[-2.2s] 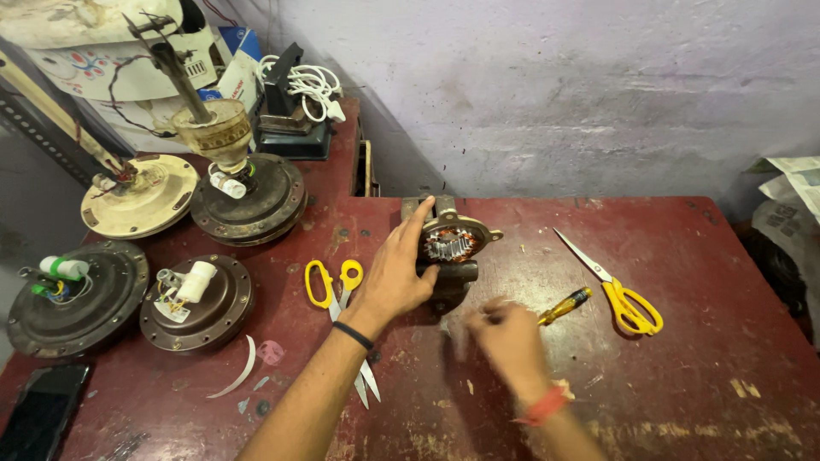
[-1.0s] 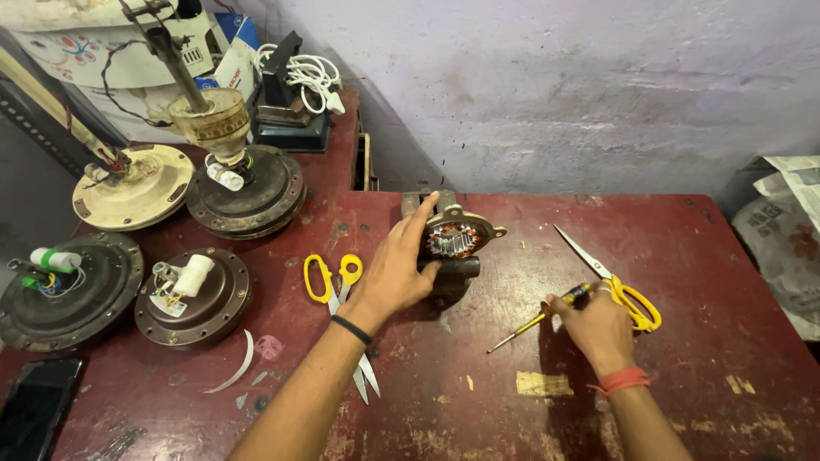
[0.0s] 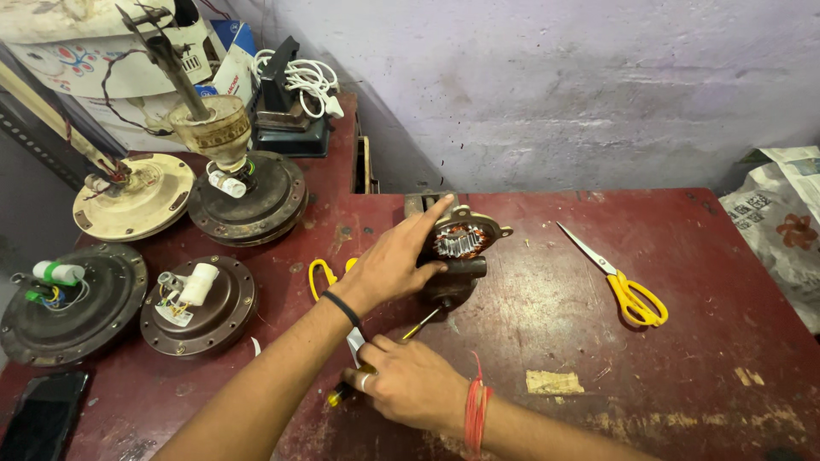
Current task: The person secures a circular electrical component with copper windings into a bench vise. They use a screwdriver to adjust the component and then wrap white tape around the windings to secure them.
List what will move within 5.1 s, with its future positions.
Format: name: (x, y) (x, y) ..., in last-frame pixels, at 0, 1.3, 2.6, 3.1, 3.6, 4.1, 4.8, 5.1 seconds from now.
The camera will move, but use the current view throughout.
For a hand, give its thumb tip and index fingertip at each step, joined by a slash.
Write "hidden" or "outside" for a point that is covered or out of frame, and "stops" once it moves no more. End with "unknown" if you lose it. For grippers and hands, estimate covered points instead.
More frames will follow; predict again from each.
yellow-handled screwdriver: (388, 352) hidden (387, 287) (392, 289) (405, 283) (474, 265) (507, 275) (514, 296)
left hand: (441, 270)/(448, 192) (441, 269)/(448, 206) (437, 257)/(450, 214) (437, 254)/(451, 215) (440, 254)/(454, 216) (444, 256)/(453, 224) (450, 249)/(453, 218) (449, 249)/(454, 216)
right hand: (371, 391)/(350, 374) (387, 314)/(388, 307) (385, 299)/(394, 278) (385, 297)/(397, 278) (395, 288)/(409, 275) (464, 263)/(479, 258) (520, 257)/(524, 260) (534, 286)/(563, 281)

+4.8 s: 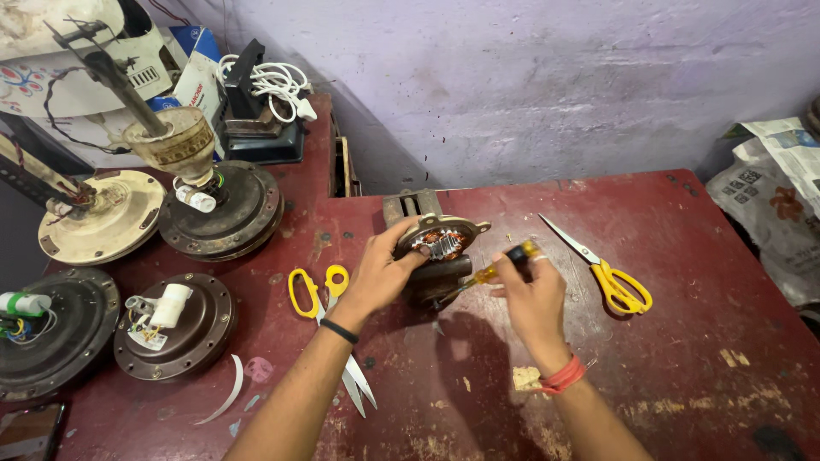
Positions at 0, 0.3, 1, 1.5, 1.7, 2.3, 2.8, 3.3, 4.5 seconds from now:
yellow-handled screwdriver: (484, 275) (497, 294) (498, 290) (533, 295) (533, 295) (533, 295) (533, 295) (532, 295) (516, 293)
left hand: (426, 252)/(428, 219) (425, 252)/(429, 218) (429, 227)/(428, 223) (433, 224)/(431, 234) (433, 223)/(428, 235) (427, 227)/(429, 230) (424, 231)/(426, 216) (426, 230)/(424, 240) (427, 222)/(433, 221)
right hand: (499, 255)/(503, 257) (517, 281)/(547, 274) (522, 277)/(534, 274) (516, 290)/(534, 282) (439, 311)/(455, 306) (433, 305)/(442, 310) (466, 309)/(466, 302) (574, 312)/(564, 296) (528, 288)/(523, 272)

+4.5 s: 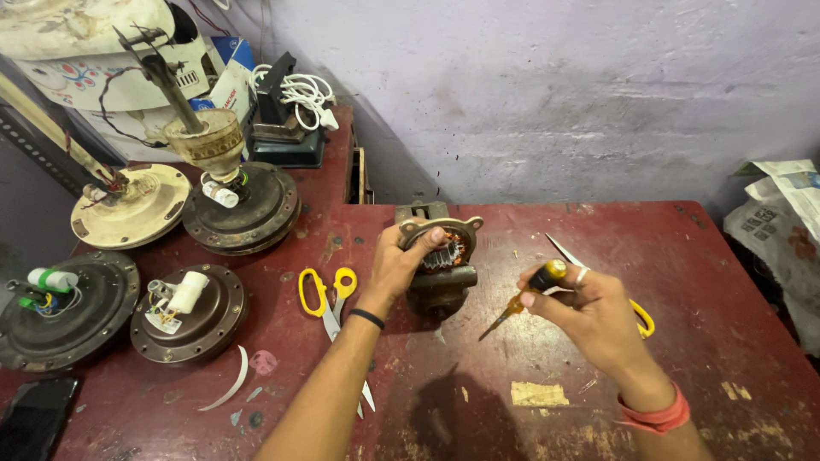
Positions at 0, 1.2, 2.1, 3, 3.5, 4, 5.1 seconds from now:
yellow-handled screwdriver: (516, 302) (469, 317) (425, 293) (360, 319) (391, 281) (505, 302) (524, 323)
left hand: (436, 229)/(442, 229) (443, 223)/(447, 239) (444, 223)/(439, 250) (446, 230)/(443, 246) (446, 236)/(437, 253) (447, 235)/(441, 253) (446, 232)/(447, 248)
right hand: (529, 299)/(525, 284) (472, 330)/(470, 305) (430, 310)/(421, 273) (379, 330)/(355, 319) (406, 306)/(393, 292) (531, 293)/(529, 291) (434, 315)/(448, 316)

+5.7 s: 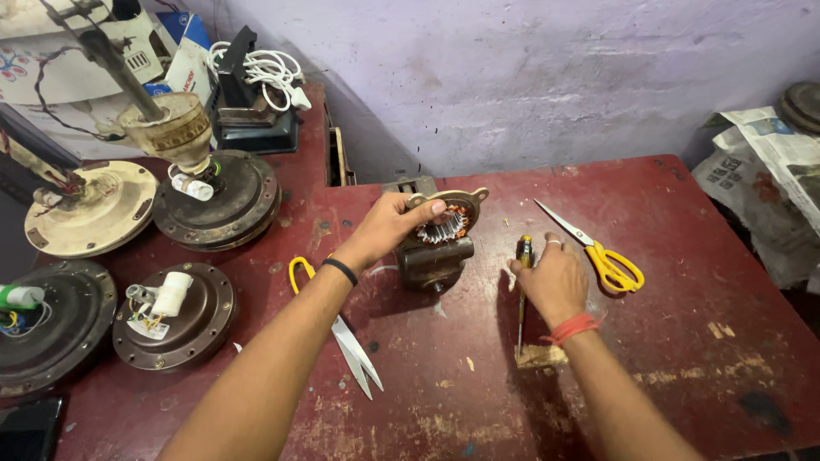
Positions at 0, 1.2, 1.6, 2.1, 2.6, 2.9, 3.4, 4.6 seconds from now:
yellow-handled screwdriver: (523, 292) (386, 331) (381, 334) (374, 318) (373, 317) (373, 318) (375, 315) (384, 297)
right hand: (510, 265)/(541, 245) (371, 370)/(357, 353) (356, 374)/(349, 358) (342, 352)/(351, 342) (345, 349)/(354, 341) (344, 351)/(352, 341) (351, 343)/(353, 334) (394, 309)/(380, 290)

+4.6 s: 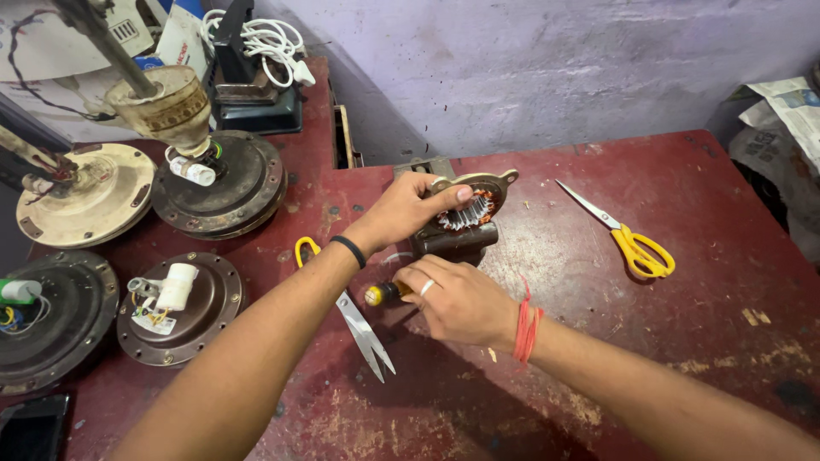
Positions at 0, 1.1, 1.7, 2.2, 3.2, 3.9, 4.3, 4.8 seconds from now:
yellow-handled screwdriver: (405, 289) (453, 245) (469, 234) (483, 229) (582, 316) stops
left hand: (467, 192)/(459, 213) (465, 193)/(452, 216) (464, 193)/(453, 215) (464, 192)/(453, 213) (463, 320)/(453, 313) (509, 424)/(506, 426) (410, 378)/(427, 388) (365, 371)/(376, 368)
right hand: (415, 302)/(400, 281) (446, 245)/(458, 232) (460, 234)/(473, 225) (474, 230)/(483, 220) (565, 286)/(577, 259) (442, 348)/(431, 312) (446, 336)/(448, 332) (450, 341)/(451, 334)

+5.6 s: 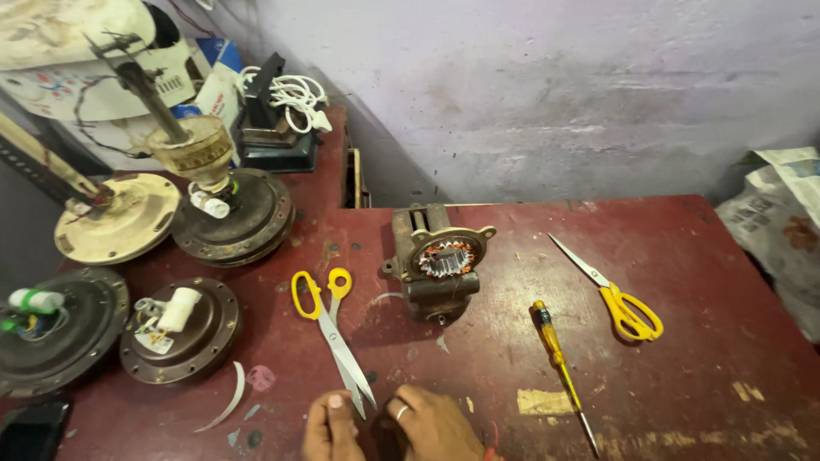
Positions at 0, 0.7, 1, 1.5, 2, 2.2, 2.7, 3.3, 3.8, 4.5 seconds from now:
thin piece of wire: hidden (447, 347) (427, 366) (479, 355) (405, 331) (427, 331) (428, 327) (435, 340) (457, 315) (443, 341)
left hand: (336, 396)/(348, 396) (408, 357)/(423, 365) (410, 355)/(430, 359) (320, 332)/(337, 337) (396, 335)/(411, 349) (415, 347)/(428, 364) (422, 353)/(434, 370) (433, 352)/(447, 368) (429, 329)/(437, 345) (441, 327)/(441, 331)
right hand: (398, 424)/(397, 410) (491, 337)/(477, 335) (436, 383)/(439, 371) (479, 379)/(482, 378) (422, 384)/(424, 371) (438, 347)/(431, 338) (478, 316)/(467, 316) (443, 326)/(433, 324) (475, 308)/(469, 302) (453, 342)/(455, 337)

